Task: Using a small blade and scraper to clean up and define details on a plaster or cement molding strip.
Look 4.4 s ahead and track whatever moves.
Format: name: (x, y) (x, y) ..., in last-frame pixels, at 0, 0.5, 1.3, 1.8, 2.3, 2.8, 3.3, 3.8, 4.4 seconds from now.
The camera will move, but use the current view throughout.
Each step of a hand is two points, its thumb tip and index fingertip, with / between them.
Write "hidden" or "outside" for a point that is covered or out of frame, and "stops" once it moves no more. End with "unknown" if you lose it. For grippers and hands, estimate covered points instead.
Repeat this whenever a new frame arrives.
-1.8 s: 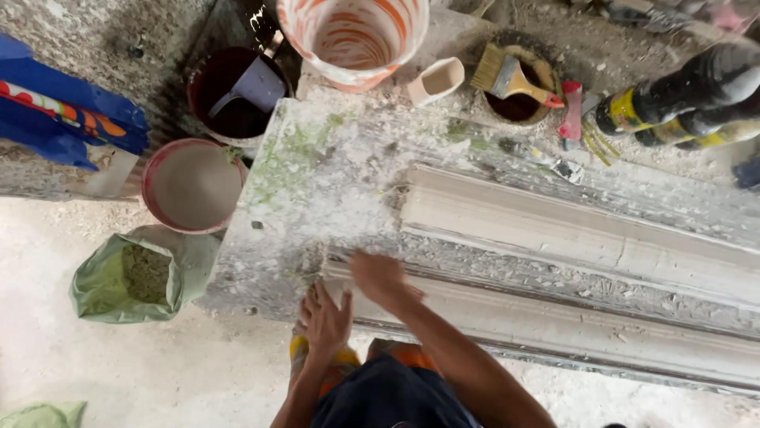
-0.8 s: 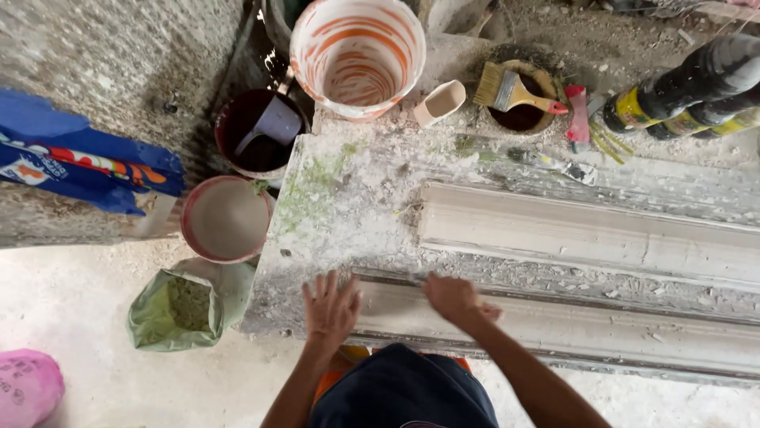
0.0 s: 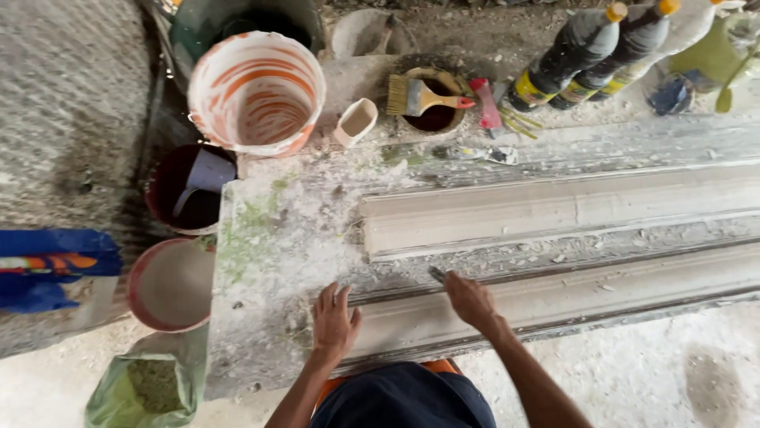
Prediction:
red-handled utility knife: (457, 288) (505, 261) (414, 269) (396, 269) (386, 260) (490, 273) (510, 249) (507, 250) (567, 242)
left hand: (356, 307)/(344, 287) (374, 275)/(357, 248) (372, 273)/(363, 248) (370, 269)/(360, 247) (368, 266)/(360, 247) (416, 233)/(413, 199) (429, 233)/(430, 195) (422, 230)/(428, 192) (410, 232)/(417, 195)
right hand: (447, 282)/(448, 281) (483, 256)/(485, 254) (396, 261)/(400, 260) (386, 262)/(388, 248) (376, 260)/(376, 244) (496, 254)/(488, 256) (519, 232)/(511, 236) (522, 233)/(515, 232) (579, 226)/(564, 227)

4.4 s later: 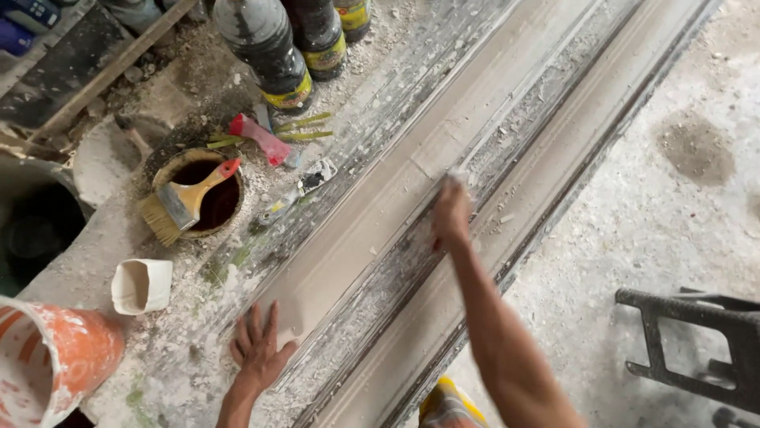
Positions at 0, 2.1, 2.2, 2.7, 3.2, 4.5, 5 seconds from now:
red-handled utility knife: (446, 212) (397, 262) (441, 217) (456, 232) (471, 224) (587, 83) (565, 125)
right hand: (438, 191)/(434, 196) (408, 237)/(414, 233) (432, 207)/(436, 209) (461, 206)/(452, 214) (488, 177)/(490, 178) (579, 104)/(580, 84) (571, 92)/(570, 92)

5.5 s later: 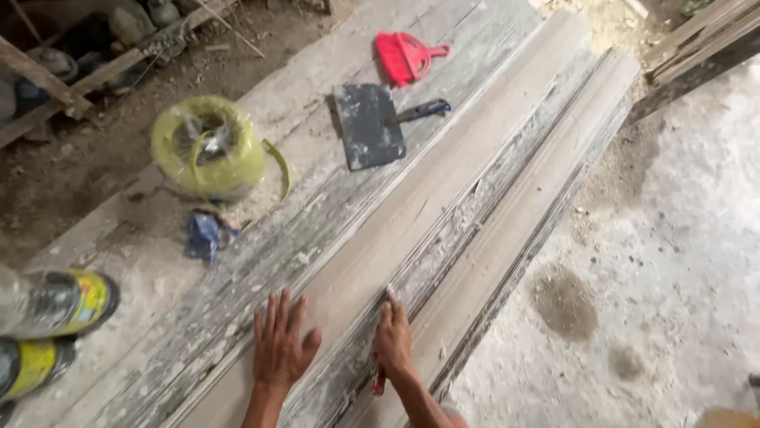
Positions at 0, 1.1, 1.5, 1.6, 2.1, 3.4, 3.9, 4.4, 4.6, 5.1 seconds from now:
red-handled utility knife: (385, 341) (470, 247) (525, 169) (496, 214) (542, 147) (555, 127) (519, 145) (543, 129) (551, 121) (559, 121)
wide black scraper with blue handle: (373, 125) (373, 125) (373, 125) (376, 143) (293, 158) (304, 156) stops
left hand: (318, 331)/(302, 300) (436, 200)/(426, 170) (442, 138)/(437, 111) (438, 134)/(434, 110) (352, 144)/(353, 127) (450, 173)/(432, 152) (438, 185)/(422, 167) (500, 136)/(483, 116) (503, 133)/(484, 115) (507, 134)/(489, 115)
right hand: (398, 296)/(400, 288) (480, 203)/(478, 202) (532, 139)/(529, 149) (506, 176)/(503, 181) (542, 131)/(540, 129) (555, 104)/(549, 111) (525, 119)/(522, 126) (552, 99)/(545, 107) (554, 100)/(546, 109) (567, 93)/(559, 103)

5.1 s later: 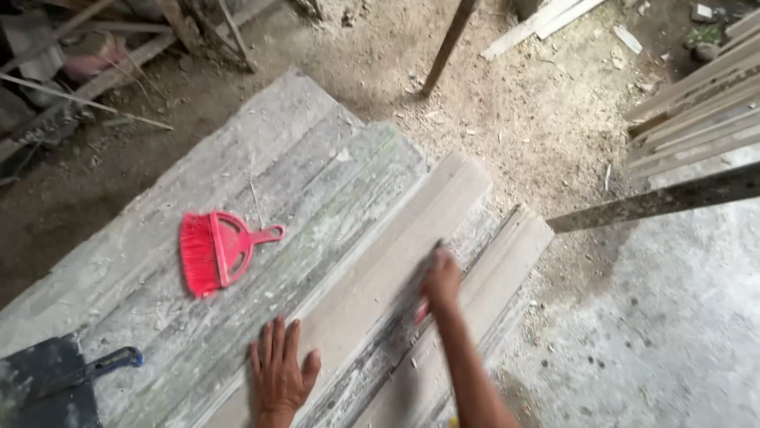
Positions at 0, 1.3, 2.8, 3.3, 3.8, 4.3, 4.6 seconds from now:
red-handled utility knife: (431, 282) (510, 204) (459, 235) (457, 249) (417, 285) (446, 260) (507, 221)
left hand: (314, 351)/(293, 321) (320, 346)/(300, 315) (312, 345)/(292, 314) (313, 341)/(293, 311) (318, 332)/(298, 302) (322, 336)/(302, 308) (324, 341)/(304, 310)
right hand: (442, 244)/(437, 249) (510, 188)/(504, 191) (460, 215)/(449, 227) (461, 219)/(448, 229) (436, 242)/(427, 250) (455, 226)/(445, 231) (510, 201)/(497, 209)

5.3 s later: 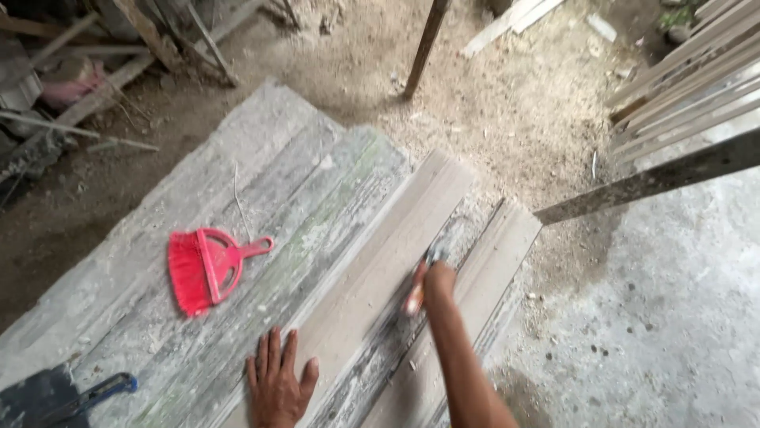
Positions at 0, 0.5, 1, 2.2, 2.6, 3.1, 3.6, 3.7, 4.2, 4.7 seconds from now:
red-handled utility knife: (423, 283) (504, 236) (379, 323) (456, 311) (437, 329) (470, 254) (469, 188) (497, 167) (497, 173) (504, 164)
left hand: (314, 359)/(292, 330) (311, 363)/(289, 334) (310, 362)/(288, 334) (319, 368)/(296, 343) (317, 371)/(293, 347) (320, 364)/(286, 355) (346, 337)/(317, 343) (348, 337)/(319, 341) (343, 331)/(317, 338) (346, 330)/(319, 339)
right hand: (441, 256)/(436, 254) (516, 214)/(504, 214) (387, 290)/(390, 286) (441, 297)/(428, 286) (409, 328)/(394, 319) (456, 249)/(441, 236) (459, 197)/(447, 191) (469, 177)/(468, 173) (472, 167)/(494, 182) (478, 156)/(483, 163)

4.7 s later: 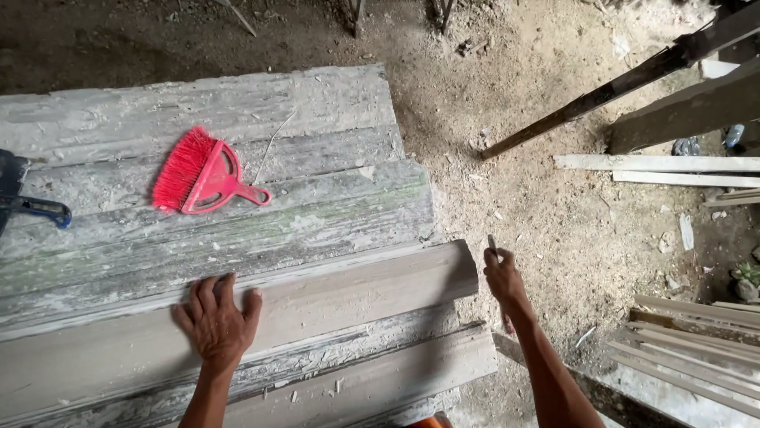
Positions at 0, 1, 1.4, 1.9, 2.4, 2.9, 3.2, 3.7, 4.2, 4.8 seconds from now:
red-handled utility knife: (500, 283) (476, 269) (471, 277) (453, 281) (370, 272) (365, 251) (417, 256) (479, 289) (477, 291) (442, 302)
left hand: (257, 294)/(231, 280) (253, 299)/(230, 285) (253, 299)/(229, 284) (254, 299)/(231, 285) (253, 300)/(230, 286) (248, 296)/(227, 283) (249, 299)/(227, 284) (250, 300)/(227, 286) (246, 303)/(229, 290) (253, 309)/(230, 286)
right hand: (486, 257)/(486, 267) (473, 248)/(476, 239) (461, 275)/(457, 260) (443, 274)/(439, 260) (367, 257)/(375, 253) (375, 231)/(383, 231) (413, 239)/(418, 247) (462, 279)/(468, 292) (461, 283)/(464, 294) (430, 296)/(427, 276)

